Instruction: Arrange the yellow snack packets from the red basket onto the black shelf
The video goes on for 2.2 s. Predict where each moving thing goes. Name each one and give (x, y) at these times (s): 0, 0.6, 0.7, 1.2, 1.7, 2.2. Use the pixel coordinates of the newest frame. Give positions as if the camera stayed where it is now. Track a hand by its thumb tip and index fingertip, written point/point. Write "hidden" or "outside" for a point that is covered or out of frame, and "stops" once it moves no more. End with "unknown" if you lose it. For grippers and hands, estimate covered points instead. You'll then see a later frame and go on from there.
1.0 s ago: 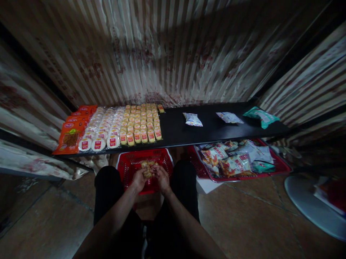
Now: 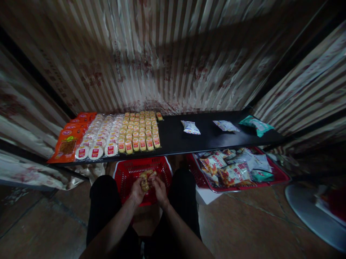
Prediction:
yellow snack packet with red label: (146, 177) (147, 177) (147, 177) (154, 172) (163, 162) (169, 145)
left hand: (144, 177)/(146, 177) (145, 177)/(148, 178) (145, 177)/(148, 177) (152, 175)/(151, 172) (161, 166)/(161, 163) (165, 150)/(166, 145)
right hand: (153, 178)/(149, 179) (148, 182)/(148, 180) (147, 183)/(148, 178) (155, 177)/(155, 172) (166, 167)/(166, 163) (171, 150)/(171, 146)

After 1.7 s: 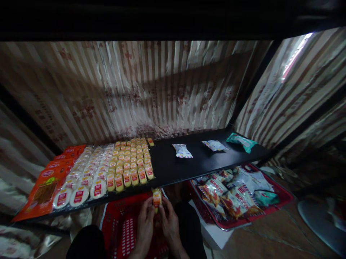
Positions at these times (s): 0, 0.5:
yellow snack packet with red label: (157, 197) (161, 175)
left hand: (154, 205)/(154, 199) (157, 182)/(158, 176)
right hand: (161, 204)/(160, 197) (164, 181)/(163, 176)

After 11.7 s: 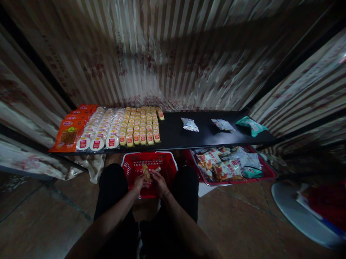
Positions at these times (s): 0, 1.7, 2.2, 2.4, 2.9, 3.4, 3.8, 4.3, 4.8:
yellow snack packet with red label: (146, 171) (149, 173) (150, 170) (151, 169) (158, 162) (160, 162) (162, 160) (164, 156) (167, 151)
left hand: (146, 175)/(148, 175) (148, 175)/(147, 174) (149, 175)/(149, 174) (151, 173)/(150, 171) (155, 169)/(156, 165) (155, 170)/(158, 166) (157, 169)/(160, 165) (159, 165)/(163, 161) (161, 156)/(165, 154)
right hand: (152, 175)/(152, 171) (150, 175)/(148, 175) (152, 174)/(149, 175) (153, 172)/(152, 171) (158, 166)/(156, 166) (160, 167)/(159, 165) (161, 165)/(161, 162) (166, 161)/(165, 158) (169, 154)/(166, 155)

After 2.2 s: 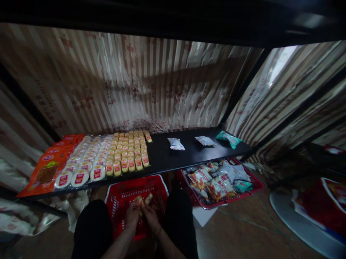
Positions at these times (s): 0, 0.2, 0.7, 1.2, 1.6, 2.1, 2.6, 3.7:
yellow snack packet with red label: (139, 202) (141, 200) (147, 191) (149, 189) (151, 187) (153, 182) (156, 176) (157, 154)
left hand: (139, 208)/(139, 207) (141, 205)/(140, 203) (144, 199)/(145, 194) (145, 200)/(147, 195) (147, 200)/(150, 193) (149, 194)/(152, 188) (150, 182)/(154, 179) (157, 163)/(158, 158)
right hand: (142, 207)/(140, 208) (143, 204)/(143, 202) (147, 195)/(147, 195) (150, 195)/(149, 194) (151, 193)/(151, 190) (155, 188)/(154, 184) (157, 179)/(156, 180) (159, 159)/(158, 157)

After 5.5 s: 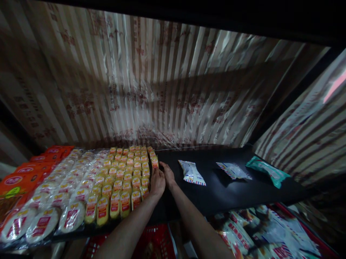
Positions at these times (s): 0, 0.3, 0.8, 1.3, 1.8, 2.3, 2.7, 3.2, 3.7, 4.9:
left hand: (161, 173)/(163, 168) (161, 173)/(161, 168) (162, 181)/(161, 170) (165, 181)/(162, 169) (163, 183)/(158, 168) (161, 179)/(159, 166) (162, 179)/(161, 165) (161, 179)/(159, 167) (160, 179)/(158, 168) (162, 185)/(161, 174)
right hand: (160, 171)/(158, 164) (159, 170)/(158, 164) (163, 162)/(160, 162) (161, 157)/(155, 158) (165, 154)/(157, 157) (157, 151)/(151, 156) (153, 154)/(150, 157) (156, 153)/(150, 155) (158, 151)/(152, 153) (163, 156)/(158, 157)

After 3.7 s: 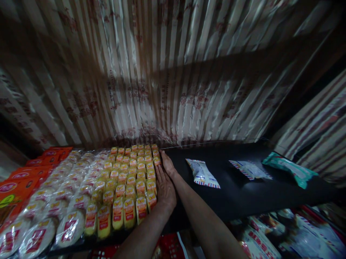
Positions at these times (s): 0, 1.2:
left hand: (167, 181)/(164, 168) (169, 188)/(167, 175)
right hand: (163, 150)/(156, 152) (169, 155)/(163, 156)

